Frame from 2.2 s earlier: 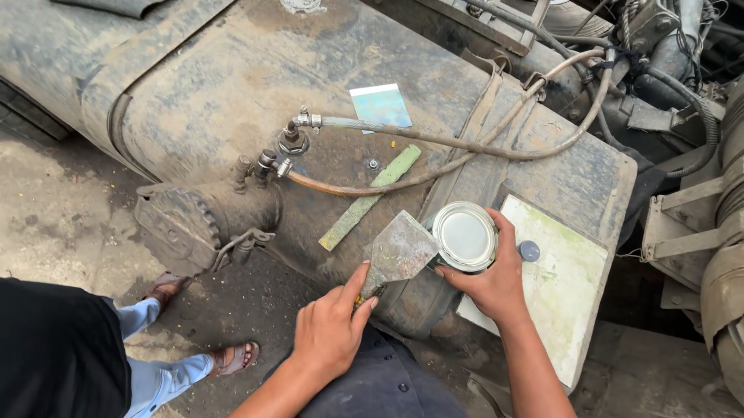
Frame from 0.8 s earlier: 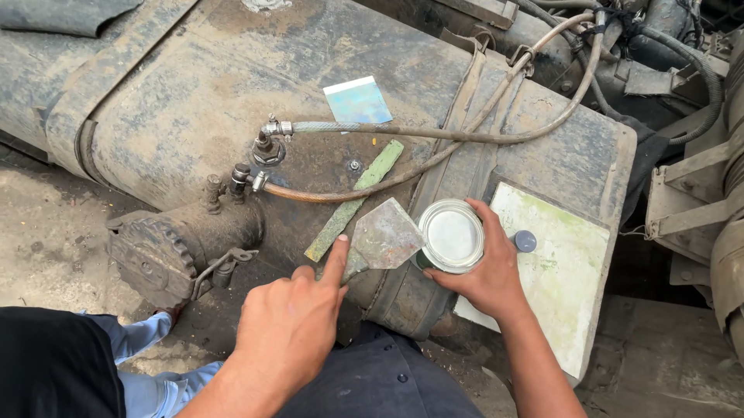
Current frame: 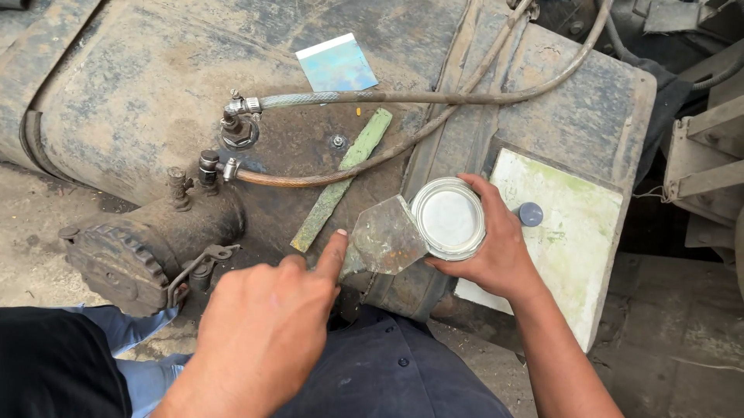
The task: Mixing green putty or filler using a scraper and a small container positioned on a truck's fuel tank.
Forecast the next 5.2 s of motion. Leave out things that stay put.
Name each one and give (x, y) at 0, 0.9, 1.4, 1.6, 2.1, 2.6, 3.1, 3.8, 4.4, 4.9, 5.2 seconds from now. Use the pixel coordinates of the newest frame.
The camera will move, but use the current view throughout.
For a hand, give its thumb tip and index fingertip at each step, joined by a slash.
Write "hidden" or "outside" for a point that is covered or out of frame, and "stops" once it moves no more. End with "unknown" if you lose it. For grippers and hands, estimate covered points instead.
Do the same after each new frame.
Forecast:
metal putty scraper: (377, 244) (369, 241) (376, 248) (371, 244) (372, 226) (386, 226) (375, 226) (376, 228) (372, 231) (379, 230) (381, 244)
small green tin can: (446, 223) (446, 221) (452, 227) (451, 224) (452, 211) (458, 212) (453, 214) (453, 215) (452, 217) (458, 217) (458, 220)
round silver can lid: (448, 218) (447, 217) (455, 223) (454, 219) (454, 206) (459, 208) (455, 209) (455, 210) (455, 212) stops
left hand: (314, 299)/(330, 230) (331, 292)/(332, 231) (355, 295)/(345, 244) (343, 295)/(337, 237) (341, 274)/(338, 218) (357, 281)/(344, 226) (332, 279)/(343, 218) (339, 271)/(342, 225) (339, 285)/(337, 230) (331, 277)/(344, 221) (343, 295)/(345, 239)
right hand: (428, 263)/(462, 177) (427, 266)/(462, 177) (430, 267)/(474, 179) (422, 263)/(482, 181) (433, 250)/(471, 166) (434, 258)/(481, 170) (432, 253)/(480, 173) (430, 251)/(478, 171) (438, 256)/(469, 173) (429, 250)/(491, 183) (428, 252)/(486, 179)

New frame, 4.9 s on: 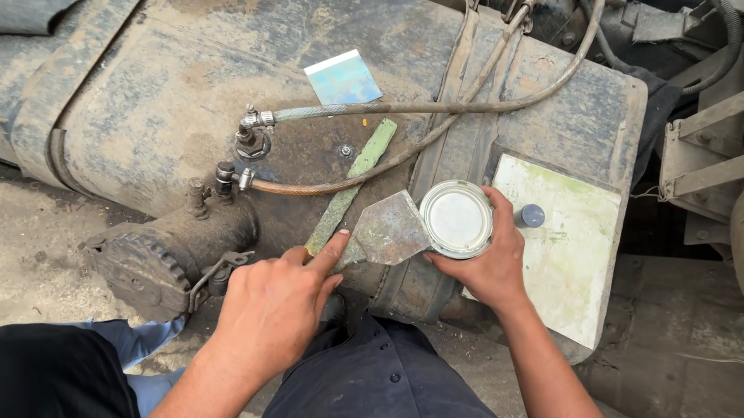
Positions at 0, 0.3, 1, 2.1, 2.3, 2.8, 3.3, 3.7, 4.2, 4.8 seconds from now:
metal putty scraper: (380, 238) (383, 252) (391, 247) (384, 244) (382, 238) (380, 226) (383, 232) (378, 234) (376, 227) (369, 221)
left hand: (338, 285)/(347, 231) (349, 303)/(348, 249) (362, 303)/(355, 252) (359, 295)/(352, 248) (350, 288)/(347, 237) (350, 280)/(344, 230) (361, 277)/(356, 239) (354, 286)/(346, 242) (349, 274)/(342, 230) (345, 274)/(338, 227)

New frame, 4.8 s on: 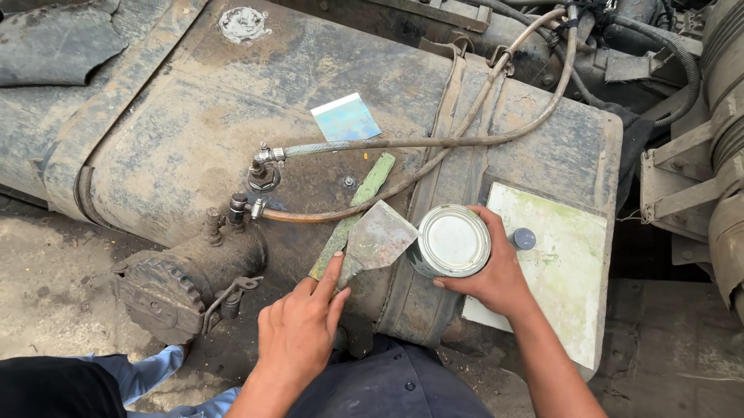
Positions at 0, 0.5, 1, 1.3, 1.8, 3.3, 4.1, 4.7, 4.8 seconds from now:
left hand: (346, 295)/(341, 251) (338, 312)/(338, 251) (328, 308)/(336, 245) (342, 301)/(337, 247) (339, 305)/(334, 253) (340, 280)/(337, 232) (348, 294)/(343, 252) (333, 293)/(334, 241) (332, 294)/(333, 246)
right hand: (437, 285)/(467, 210) (423, 280)/(465, 208) (425, 276)/(465, 209) (427, 280)/(468, 211) (426, 287)/(466, 214) (420, 272)/(470, 209) (432, 284)/(464, 211) stops

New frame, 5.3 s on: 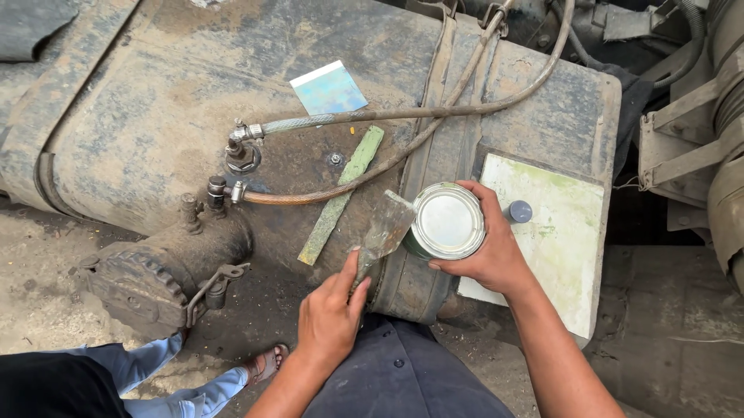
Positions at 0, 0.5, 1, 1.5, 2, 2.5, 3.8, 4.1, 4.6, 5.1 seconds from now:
metal putty scraper: (379, 238) (370, 230) (363, 222) (360, 236) (371, 249) (383, 290) (331, 268) (349, 277) (351, 277) (351, 259)
small green tin can: (445, 224) (445, 226) (442, 228) (443, 228) (446, 227) (434, 229) (430, 230) (421, 225) (417, 215) (411, 208)
round silver can lid: (448, 221) (448, 224) (447, 225) (448, 223) (450, 228) (445, 234) (449, 238) (435, 231) (423, 219) (411, 210)
left hand: (363, 284)/(352, 246) (339, 281)/(334, 231) (333, 275)/(326, 225) (329, 291)/(323, 240) (363, 300)/(344, 267) (362, 355)/(348, 297) (342, 329)/(323, 320) (339, 341)/(318, 310) (328, 337)/(317, 300) (324, 316)/(320, 260)
right hand: (432, 267)/(458, 185) (430, 271)/(454, 188) (428, 272)/(452, 189) (428, 272)/(451, 188) (430, 271)/(458, 186) (406, 258)/(461, 193) (401, 269)/(465, 196) (404, 269)/(455, 185) (389, 236)/(460, 196) (383, 222)/(449, 188)

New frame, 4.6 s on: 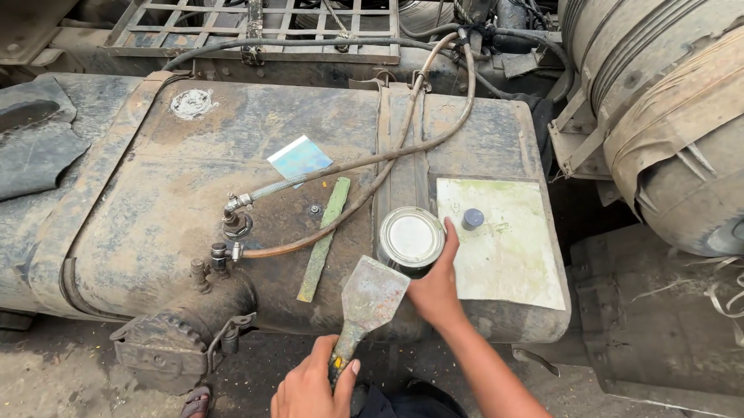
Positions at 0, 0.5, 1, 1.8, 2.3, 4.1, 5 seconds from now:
metal putty scraper: (365, 308) (362, 286) (366, 286) (326, 285) (327, 321) hidden (287, 166)
small green tin can: (410, 243) (404, 237) (400, 236) (411, 235) (415, 240) (425, 254) (433, 242)
round silver can lid: (412, 237) (407, 230) (401, 231) (422, 186) stops
flat green mixing stick: (324, 238) (324, 238) (324, 238) (324, 238) (324, 238) (285, 293) (434, 172)
left hand: (353, 365)/(339, 335) (346, 339)/(335, 292) (355, 334)/(331, 333) (328, 328)/(328, 345) (327, 368)/(313, 348) (271, 315)/(266, 311) (404, 136)/(416, 172)
right hand: (390, 265)/(442, 220) (383, 253)/(430, 215) (388, 250)/(427, 218) (383, 264)/(437, 219) (396, 273)/(443, 218) (423, 287)/(436, 242) (411, 267)/(455, 213)

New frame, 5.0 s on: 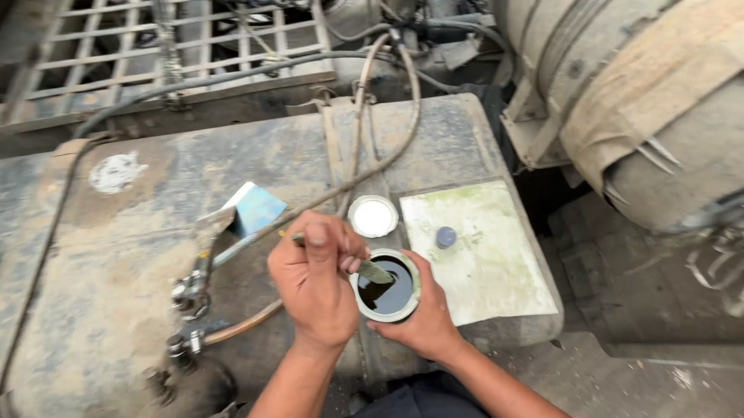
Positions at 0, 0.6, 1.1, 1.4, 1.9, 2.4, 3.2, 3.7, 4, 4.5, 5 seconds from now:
flat green mixing stick: (353, 262) (360, 251) (351, 261) (347, 258) (352, 248) (332, 255) (349, 263) (348, 266) (337, 270) (373, 244) (360, 268)
left hand: (308, 225)/(338, 250) (340, 214)/(366, 235) (334, 246)/(352, 261) (307, 242)/(341, 261) (327, 219)/(348, 240) (299, 228)/(330, 249) (337, 246)/(356, 260) (328, 253)/(351, 264) (300, 267)/(340, 277) (366, 232)/(386, 252) (331, 266)/(361, 290)

